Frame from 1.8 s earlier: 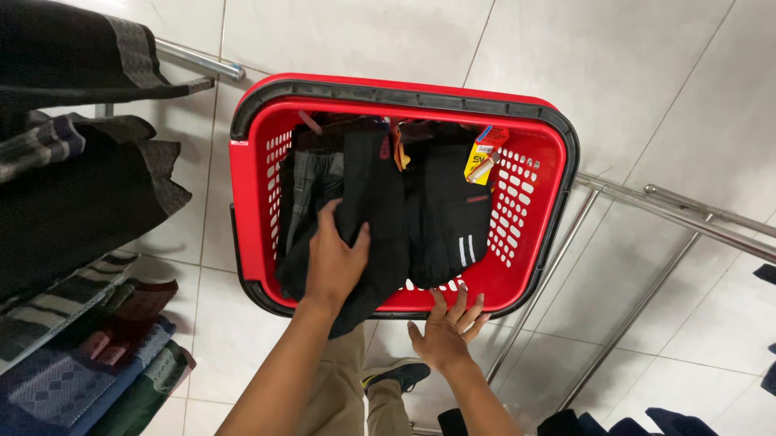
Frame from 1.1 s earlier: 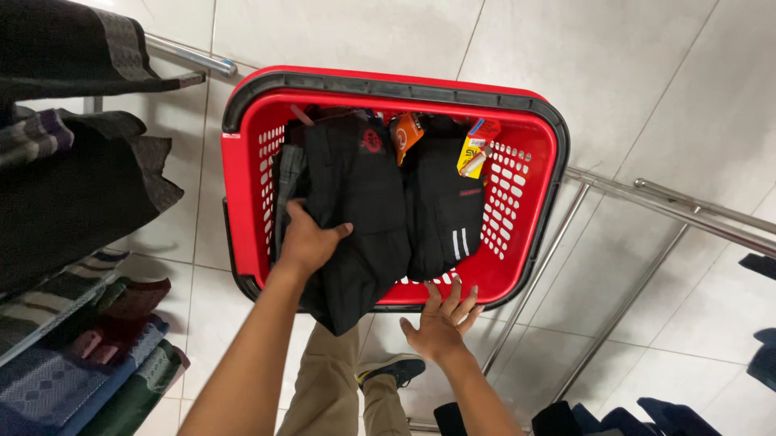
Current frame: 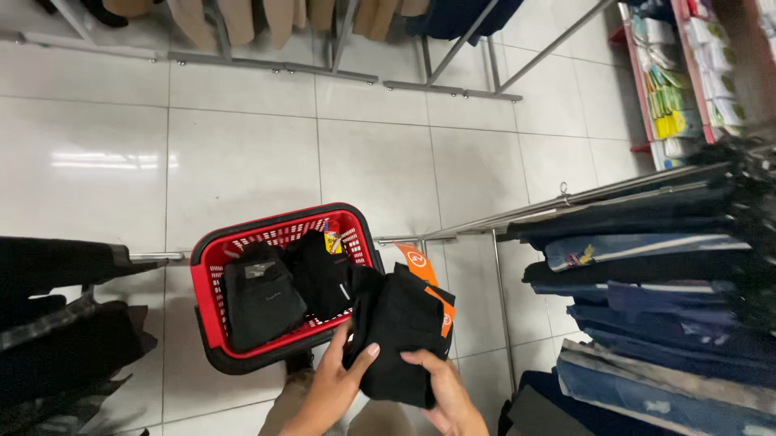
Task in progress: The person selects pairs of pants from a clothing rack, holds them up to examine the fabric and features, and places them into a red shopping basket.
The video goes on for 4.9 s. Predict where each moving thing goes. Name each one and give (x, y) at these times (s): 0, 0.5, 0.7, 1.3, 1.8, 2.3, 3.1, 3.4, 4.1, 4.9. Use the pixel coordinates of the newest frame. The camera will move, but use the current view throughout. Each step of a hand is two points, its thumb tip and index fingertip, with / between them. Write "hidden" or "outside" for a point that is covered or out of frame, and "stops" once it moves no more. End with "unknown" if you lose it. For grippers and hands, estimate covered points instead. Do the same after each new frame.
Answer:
black pants with orange tags: (400, 329) (478, 418) outside outside outside outside outside outside outside outside
left hand: (373, 350)/(362, 323) (406, 420)/(402, 394) outside outside outside outside outside outside outside outside
right hand: (404, 360)/(397, 348) outside/(517, 431) outside outside outside outside outside outside outside outside

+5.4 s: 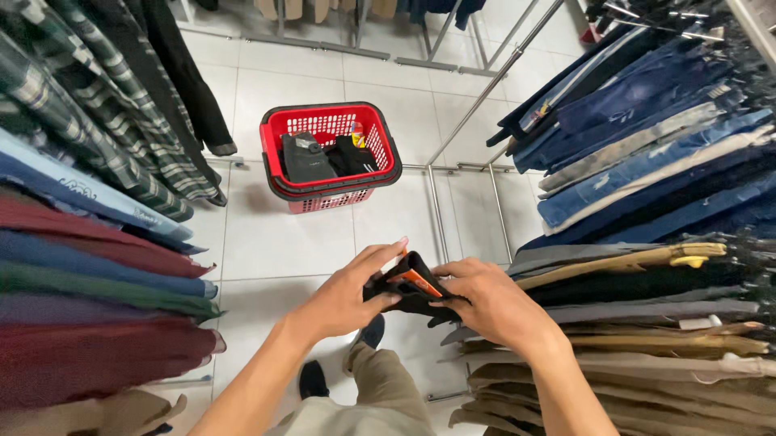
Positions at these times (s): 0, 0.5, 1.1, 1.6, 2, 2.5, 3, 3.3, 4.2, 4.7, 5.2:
black pants with orange tags: (412, 291) (400, 289) (369, 275) (382, 264) (398, 260) (398, 235) (436, 182) (460, 158) (453, 177) (466, 114) (410, 232)
left hand: (398, 304)/(411, 256) (400, 296)/(410, 288) (315, 265)/(323, 226) (267, 223)/(286, 208) (305, 243)/(281, 223) (315, 189)/(335, 192) (357, 167)/(339, 158) (371, 145)/(361, 123) (389, 163)/(395, 153) (394, 103)/(407, 77) (348, 203)/(354, 185)
right hand: (439, 308)/(432, 308) (420, 282)/(437, 255) (431, 287)/(424, 275) (474, 267)/(474, 254) (485, 261)/(493, 264) (498, 252)/(502, 252) (524, 205)/(529, 206) (535, 185)/(556, 191) (524, 218)/(515, 210) (547, 120)/(539, 110) (494, 237)/(485, 238)

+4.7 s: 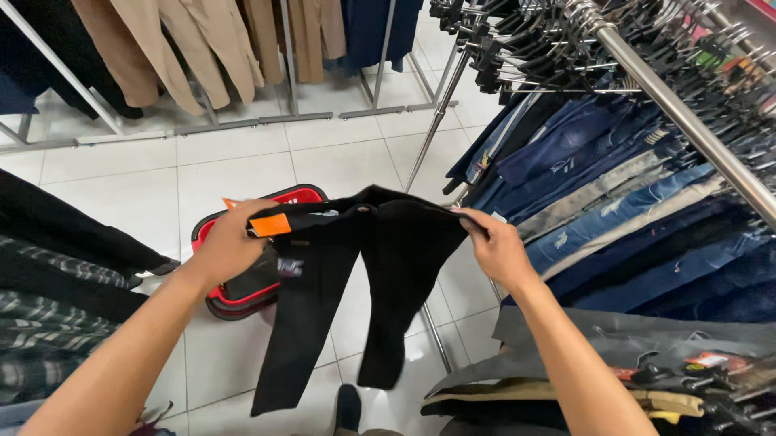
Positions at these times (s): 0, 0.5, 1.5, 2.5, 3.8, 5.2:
black pants with orange tags: (364, 248) (320, 418) outside outside (359, 379) (466, 261)
left hand: (275, 256)/(287, 219) (232, 404)/(248, 363) outside/(152, 398) outside/(116, 416) (258, 371)/(264, 356) (456, 253)/(457, 248)
right hand: (460, 236)/(449, 224) (424, 403)/(417, 397) outside outside (485, 398)/(476, 382) (496, 201)/(488, 199)

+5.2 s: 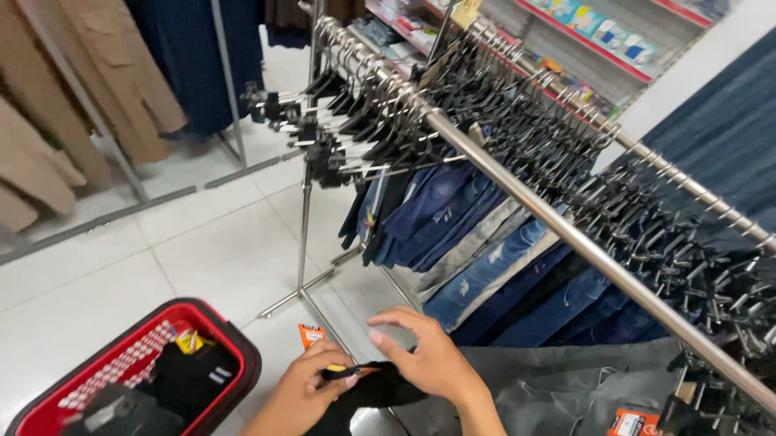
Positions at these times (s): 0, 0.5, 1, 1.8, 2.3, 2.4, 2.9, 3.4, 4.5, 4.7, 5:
black pants with orange tags: (370, 390) (365, 312) (361, 260) (358, 326) outside outside outside outside outside outside outside
black and metal clip hanger: hidden (401, 147) (385, 159) (432, 244) (390, 428) outside outside outside outside outside outside
right hand: (376, 339)/(368, 330) (371, 188)/(376, 176) (355, 207)/(372, 190) (365, 285)/(359, 246) outside/(340, 416) outside outside outside outside outside outside

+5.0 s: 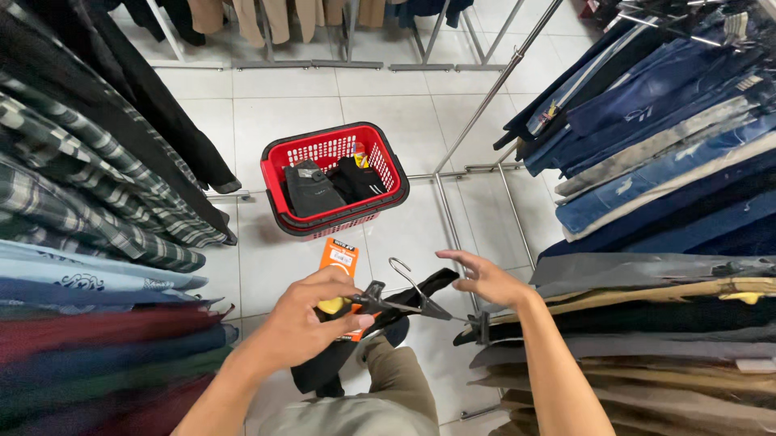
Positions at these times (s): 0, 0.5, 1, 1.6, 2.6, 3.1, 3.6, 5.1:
black pants with orange tags: (370, 325) (356, 309) (361, 309) (362, 311) (362, 318) (369, 320) (347, 313) (370, 310)
black and metal clip hanger: (424, 308) (358, 263) (371, 264) (371, 285) (379, 282) (374, 293) (361, 290) (359, 280)
left hand: (370, 325)/(365, 312) (277, 304)/(272, 293) (290, 298)/(294, 285) (346, 314)/(342, 314) (343, 306)/(343, 303) (361, 315)/(359, 305) (307, 312)/(301, 298) (279, 302)/(266, 289)
right hand: (452, 291)/(436, 261) (441, 288)/(438, 290) (448, 286)/(440, 298) (376, 297)/(364, 271) (378, 295)/(374, 277) (379, 304)/(376, 264) (414, 326)/(414, 312) (448, 290)/(447, 292)

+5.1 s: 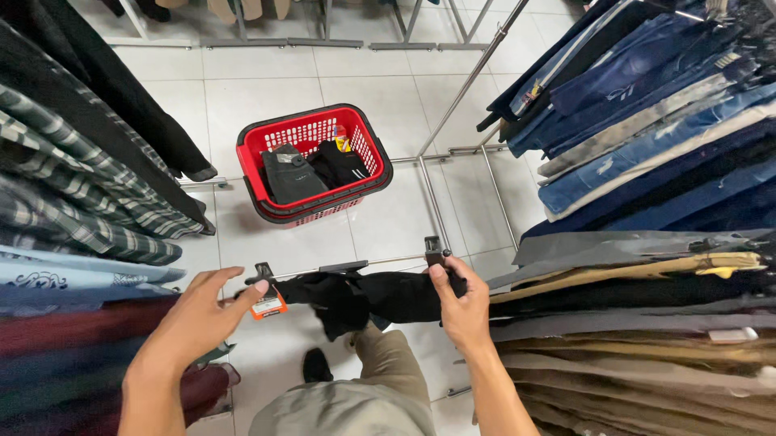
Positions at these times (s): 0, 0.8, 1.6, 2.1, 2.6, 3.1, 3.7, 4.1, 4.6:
black pants with orange tags: (358, 297) (413, 317) (410, 309) (410, 320) (391, 327) (413, 297) (415, 293) (383, 298) (367, 313)
black and metal clip hanger: (346, 266) (396, 261) (373, 273) (378, 279) (349, 280) (409, 245) (436, 258) (415, 262) (416, 266)
left hand: (262, 292)/(247, 279) (411, 267)/(411, 256) (421, 280)/(422, 268) (423, 290)/(427, 274) (439, 306)/(444, 279) (317, 272)/(297, 231) (362, 259)/(366, 253) (366, 270)/(373, 266) (358, 269)/(365, 266)
right hand: (437, 274)/(436, 276) (458, 295)/(456, 295) (455, 291)/(447, 283) (454, 294)/(451, 282) (429, 306)/(438, 284) (489, 277)/(488, 270) (490, 273)/(518, 265) (396, 275)/(397, 242) (389, 277)/(391, 251)

